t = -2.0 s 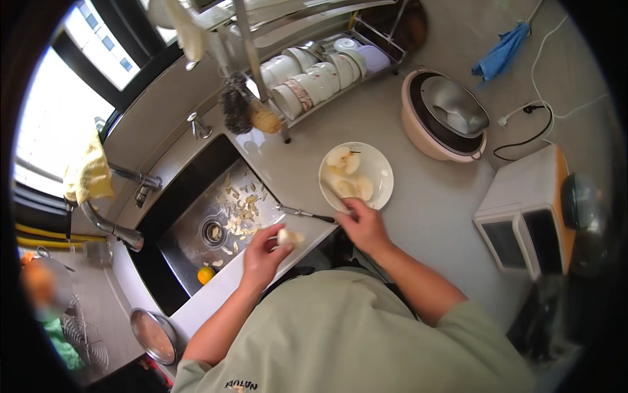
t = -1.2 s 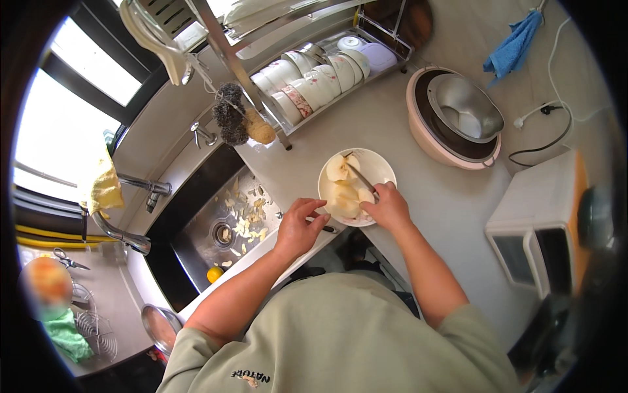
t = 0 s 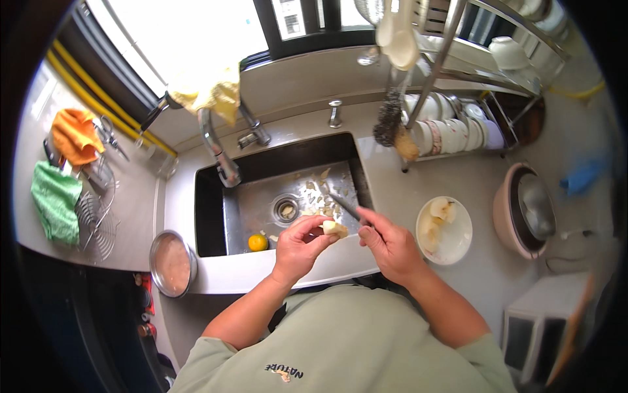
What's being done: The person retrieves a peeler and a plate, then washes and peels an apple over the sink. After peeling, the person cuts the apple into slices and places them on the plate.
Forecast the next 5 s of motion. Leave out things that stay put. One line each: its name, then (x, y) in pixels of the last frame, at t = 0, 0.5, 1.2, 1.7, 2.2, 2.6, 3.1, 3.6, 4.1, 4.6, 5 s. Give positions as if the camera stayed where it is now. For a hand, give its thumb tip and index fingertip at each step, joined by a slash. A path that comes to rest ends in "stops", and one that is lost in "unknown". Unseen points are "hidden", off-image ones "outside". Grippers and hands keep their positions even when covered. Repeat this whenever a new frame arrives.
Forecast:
small paring knife: (350, 210) (292, 228) (287, 224) (297, 212) (289, 216) (291, 229) (289, 224) (296, 207) (297, 216) (297, 224) (312, 233)
peeled apple slice: (334, 229) (292, 235) (290, 217) (284, 210) (287, 215) (293, 223) (298, 226) (298, 224) (291, 222) (291, 221) (279, 219)
left hand: (334, 238)/(333, 219) (294, 241)/(289, 227) (274, 220)/(287, 216) (273, 210)/(283, 208) (274, 214)/(285, 214) (279, 220)/(289, 220) (285, 225)/(294, 225) (285, 222)/(297, 219) (291, 231)/(287, 218) (293, 227)/(286, 217) (280, 227)/(273, 216)
right hand: (360, 234)/(360, 210) (310, 241)/(302, 222) (306, 239)/(299, 211) (304, 219)/(296, 206) (306, 228)/(296, 204) (311, 243)/(299, 211) (311, 237)/(301, 209) (311, 221)/(300, 210) (302, 234)/(294, 213) (303, 229)/(298, 213) (325, 217)/(329, 210)

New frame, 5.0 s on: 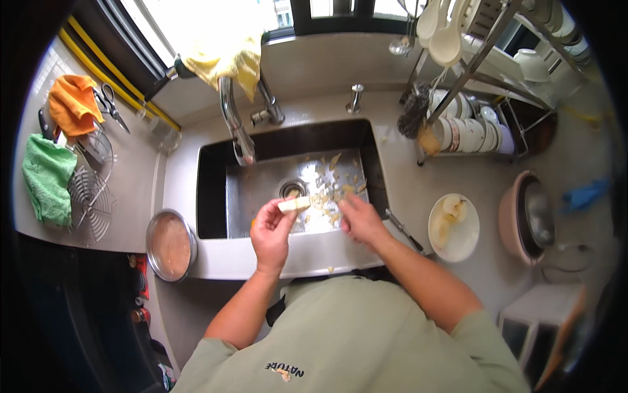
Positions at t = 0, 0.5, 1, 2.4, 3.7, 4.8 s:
small paring knife: (326, 221) (336, 229) (325, 221) (390, 219) (455, 222) (458, 231)
peeled apple slice: (294, 204) (279, 228) (290, 236) (360, 228) (434, 232) hidden
left hand: (295, 213)/(288, 200) (277, 236)/(270, 225) (287, 243)/(282, 232) (354, 235)/(357, 220) (437, 227)/(436, 226) (433, 226)/(431, 221)
right hand: (340, 205)/(342, 198) (334, 249)/(349, 212) (327, 235)/(337, 212) (397, 228)/(398, 221) (454, 236)/(455, 232) (450, 245)/(455, 235)

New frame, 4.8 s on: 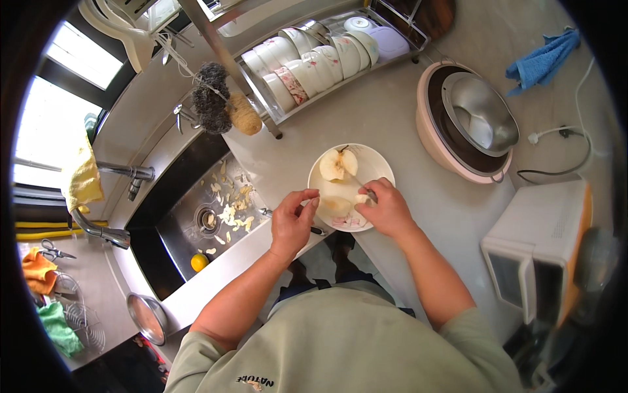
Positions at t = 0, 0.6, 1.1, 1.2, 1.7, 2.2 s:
small paring knife: (362, 187) (279, 202) (192, 292) (187, 296) (179, 286) (207, 228)
peeled apple wedge: (337, 205) (266, 243) (194, 276) (191, 281) (192, 283) (193, 266)
left hand: (317, 201)/(318, 194) (245, 243)/(265, 218) (175, 281)/(193, 266) (174, 286)/(190, 273) (176, 288)/(191, 280) (178, 269)/(187, 251)
right hand: (357, 208)/(361, 192) (276, 229)/(276, 204) (213, 295)/(183, 270) (207, 298)/(175, 275) (204, 288)/(180, 275) (210, 242)/(213, 223)

